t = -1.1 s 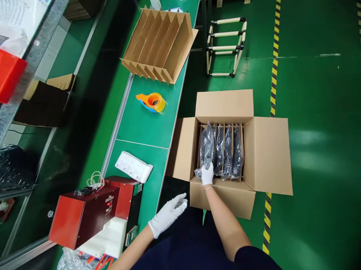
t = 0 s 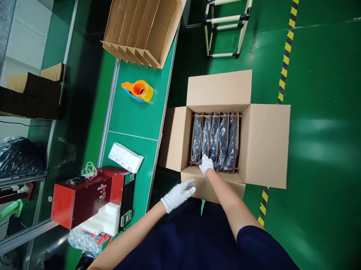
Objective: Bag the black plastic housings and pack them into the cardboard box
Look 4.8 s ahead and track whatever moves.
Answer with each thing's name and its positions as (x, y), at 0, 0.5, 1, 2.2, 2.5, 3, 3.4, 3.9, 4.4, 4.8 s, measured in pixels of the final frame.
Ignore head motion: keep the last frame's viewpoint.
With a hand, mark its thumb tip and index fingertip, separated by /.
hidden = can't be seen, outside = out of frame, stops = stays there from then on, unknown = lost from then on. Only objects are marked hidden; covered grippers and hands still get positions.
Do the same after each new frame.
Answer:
left hand: (196, 190)/(194, 182) (201, 191)/(198, 182) (208, 191)/(204, 182) (186, 148)/(191, 145) (185, 140)/(183, 129) (185, 140)/(180, 130) stops
right hand: (200, 165)/(202, 158) (215, 163)/(219, 155) (223, 165)/(228, 159) (210, 185)/(210, 178) (202, 172)/(204, 166) (193, 143)/(197, 138) (192, 141)/(199, 134) (191, 144)/(193, 136) (192, 143)/(197, 136) (201, 138)/(206, 134)

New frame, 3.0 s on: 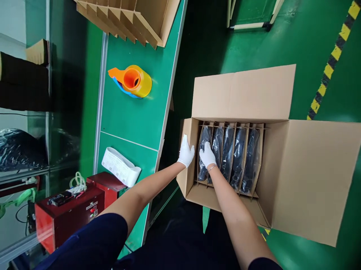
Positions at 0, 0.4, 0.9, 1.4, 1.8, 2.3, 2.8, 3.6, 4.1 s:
right hand: (202, 150)/(207, 142) (200, 146)/(209, 138) (199, 151)/(202, 140) (200, 148)/(207, 140) (212, 145)/(218, 140) (210, 148)/(211, 140) (212, 150)/(213, 142) (222, 150)/(224, 142) (221, 151)/(225, 142)

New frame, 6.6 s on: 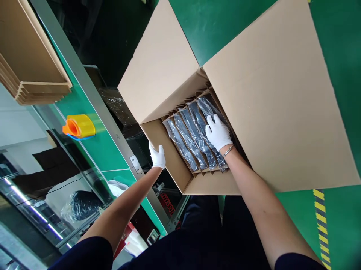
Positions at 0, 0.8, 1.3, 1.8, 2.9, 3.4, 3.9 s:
open cardboard box: (197, 137) (195, 137) (196, 138) (203, 139) (225, 111) stops
left hand: (160, 146)/(151, 140) (160, 146)/(151, 141) (160, 146)/(152, 141) (162, 145)/(152, 140) (132, 171)/(129, 160) (134, 166)/(131, 155) (135, 167)/(132, 155)
right hand: (209, 126)/(208, 117) (207, 114)/(211, 109) (205, 112)/(211, 107) (207, 114)/(212, 112) (90, 149)/(113, 146) unknown

